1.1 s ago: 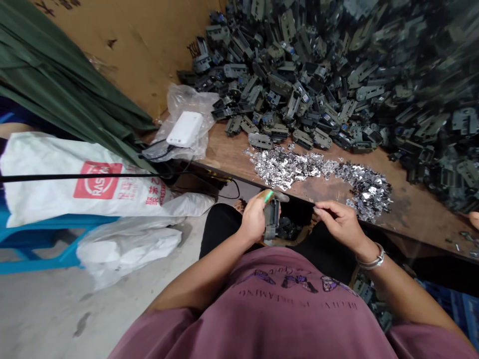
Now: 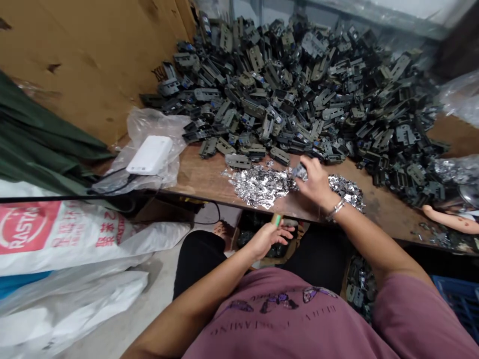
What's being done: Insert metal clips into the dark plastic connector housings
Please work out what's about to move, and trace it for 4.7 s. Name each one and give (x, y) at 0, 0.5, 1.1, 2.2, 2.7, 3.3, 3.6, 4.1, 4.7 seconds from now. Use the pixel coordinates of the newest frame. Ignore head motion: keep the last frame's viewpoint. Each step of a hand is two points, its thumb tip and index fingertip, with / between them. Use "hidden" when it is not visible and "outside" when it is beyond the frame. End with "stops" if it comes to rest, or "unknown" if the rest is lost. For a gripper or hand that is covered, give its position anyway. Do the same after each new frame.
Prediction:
dark plastic connector housing: (300, 172) (286, 217) (292, 216) (316, 212) (290, 216) (283, 239) (281, 244) (279, 238) (275, 239)
left hand: (284, 219)/(291, 229) (292, 223)/(287, 220) (302, 225)/(291, 215) (301, 211)/(312, 207) (295, 224)/(287, 212) (290, 248)/(286, 235) (288, 251)/(285, 237) (286, 247)/(278, 234) (279, 246)/(278, 232)
right hand: (296, 178)/(296, 161) (317, 189)/(316, 191) (307, 214)/(306, 218) (324, 209)/(322, 211) (313, 217)/(312, 220) (304, 239)/(295, 238) (299, 241)/(292, 242) (299, 231)/(296, 229) (287, 232)/(278, 221)

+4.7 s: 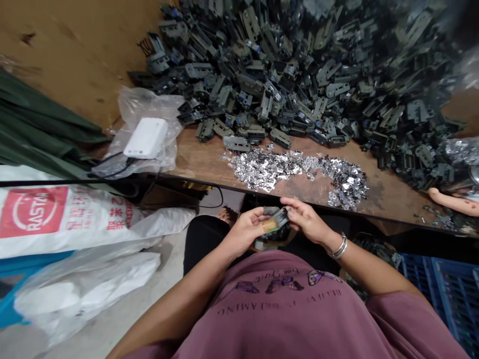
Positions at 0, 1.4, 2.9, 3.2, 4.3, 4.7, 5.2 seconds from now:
dark plastic connector housing: hidden hidden hidden hidden (273, 206) (276, 208) (291, 218)
left hand: (279, 226)/(278, 214) (290, 212)/(287, 204) unknown
right hand: (287, 213)/(279, 203) (302, 193)/(305, 198) (293, 214)/(289, 212) (295, 178)/(291, 174) (304, 188)/(300, 191) (314, 183)/(313, 187) (308, 222)/(302, 226)

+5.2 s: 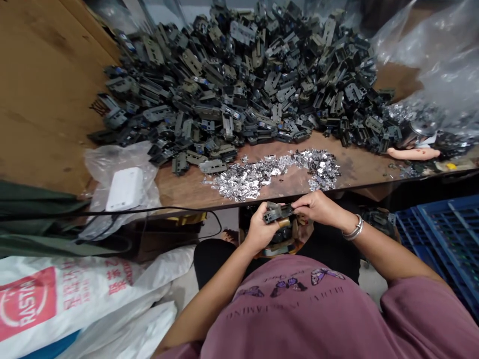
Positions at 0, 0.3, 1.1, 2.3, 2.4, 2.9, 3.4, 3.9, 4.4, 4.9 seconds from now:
dark plastic connector housing: (278, 212) (280, 221) (281, 231) (281, 236) (282, 237) (286, 239) (269, 237) (255, 235) (265, 224) (265, 224)
left hand: (289, 220)/(281, 208) (292, 231)/(281, 220) (292, 241)/(280, 230) (295, 246)/(280, 234) (296, 247)/(281, 234) (289, 247)/(287, 233) (271, 236)/(274, 219) (261, 223)/(258, 224) (270, 211)/(266, 211) (271, 213)/(267, 212)
right hand: (293, 210)/(290, 216) (301, 221)/(292, 223) (304, 231)/(299, 227) (304, 231)/(298, 223) (298, 233)/(291, 229) (295, 231)/(287, 222) (281, 207)/(274, 205) (270, 183)/(271, 185) (278, 185)/(282, 184) (282, 185)/(282, 183)

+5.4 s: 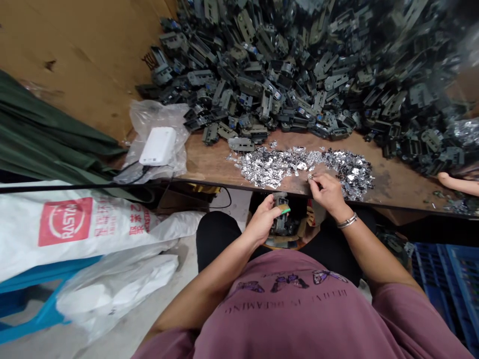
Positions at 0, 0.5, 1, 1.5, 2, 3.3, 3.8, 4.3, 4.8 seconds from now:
dark plastic connector housing: (280, 213) (283, 214) (284, 216) (284, 216) (284, 215) (282, 211) (280, 212) (260, 223) (247, 212)
left hand: (289, 208)/(287, 199) (292, 210)/(290, 201) (293, 212)/(291, 204) (290, 213)/(291, 203) (292, 213)/(290, 202) (289, 219)/(284, 211) (293, 219)/(284, 213) (253, 202)/(262, 210) (265, 215)/(260, 196)
right hand: (311, 181)/(310, 185) (315, 180)/(314, 175) (314, 183)/(311, 176) (322, 186)/(320, 183) (320, 186)/(321, 187) (291, 210)/(285, 211) (294, 214)/(289, 205) (290, 221)/(284, 220) (286, 216)/(282, 216)

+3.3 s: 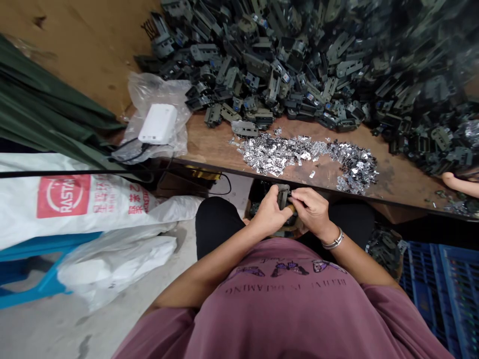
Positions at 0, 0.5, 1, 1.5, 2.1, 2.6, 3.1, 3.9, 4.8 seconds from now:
dark plastic connector housing: (283, 198) (281, 199) (261, 207) (248, 196) (254, 200) hidden hidden hidden hidden
dark plastic connector housing: (245, 129) (245, 129) (245, 129) (245, 129) (245, 129) (238, 125) (267, 125) (282, 187) (287, 186)
left hand: (289, 207)/(285, 198) (294, 207)/(285, 200) (256, 186)/(264, 195) (267, 200)/(262, 181) (262, 197)/(258, 208) (278, 196)/(278, 195) (248, 176)/(257, 180) (293, 191)/(288, 191) (300, 195)/(287, 184)
right hand: (292, 198)/(287, 198) (296, 201)/(291, 192) (290, 208)/(285, 208) (287, 204)/(283, 203) (277, 183)/(273, 183) (244, 131)/(243, 124) (268, 126)/(265, 120) (319, 165)/(317, 167) (307, 184)/(306, 187)

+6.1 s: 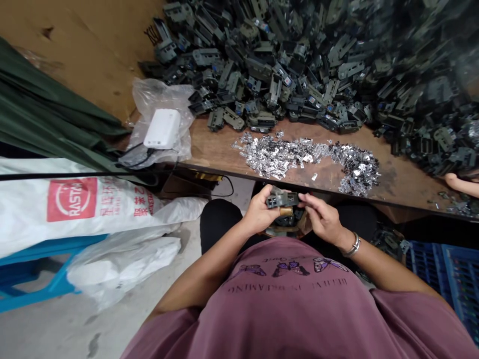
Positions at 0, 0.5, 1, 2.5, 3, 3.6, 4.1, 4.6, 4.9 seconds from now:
dark plastic connector housing: (283, 199) (288, 207) (289, 205) (288, 201) (263, 208) hidden hidden hidden hidden
dark plastic connector housing: (262, 122) (262, 122) (262, 122) (262, 122) (262, 122) (262, 122) (271, 124) (275, 192) (287, 197)
left hand: (293, 210)/(286, 196) (293, 220)/(289, 201) (295, 198)/(293, 195) (299, 211)/(288, 201) (262, 183)/(269, 196) (278, 199)/(276, 208) (289, 204)/(287, 208) (286, 194)/(281, 195) (300, 202)/(291, 203)
right hand: (306, 208)/(300, 198) (300, 201)/(295, 192) (316, 174)/(313, 174) (298, 202)/(292, 195) (300, 205)/(294, 203) (287, 147)/(284, 139) (281, 123)/(280, 123) (314, 174)/(314, 183) (333, 162)/(334, 165)

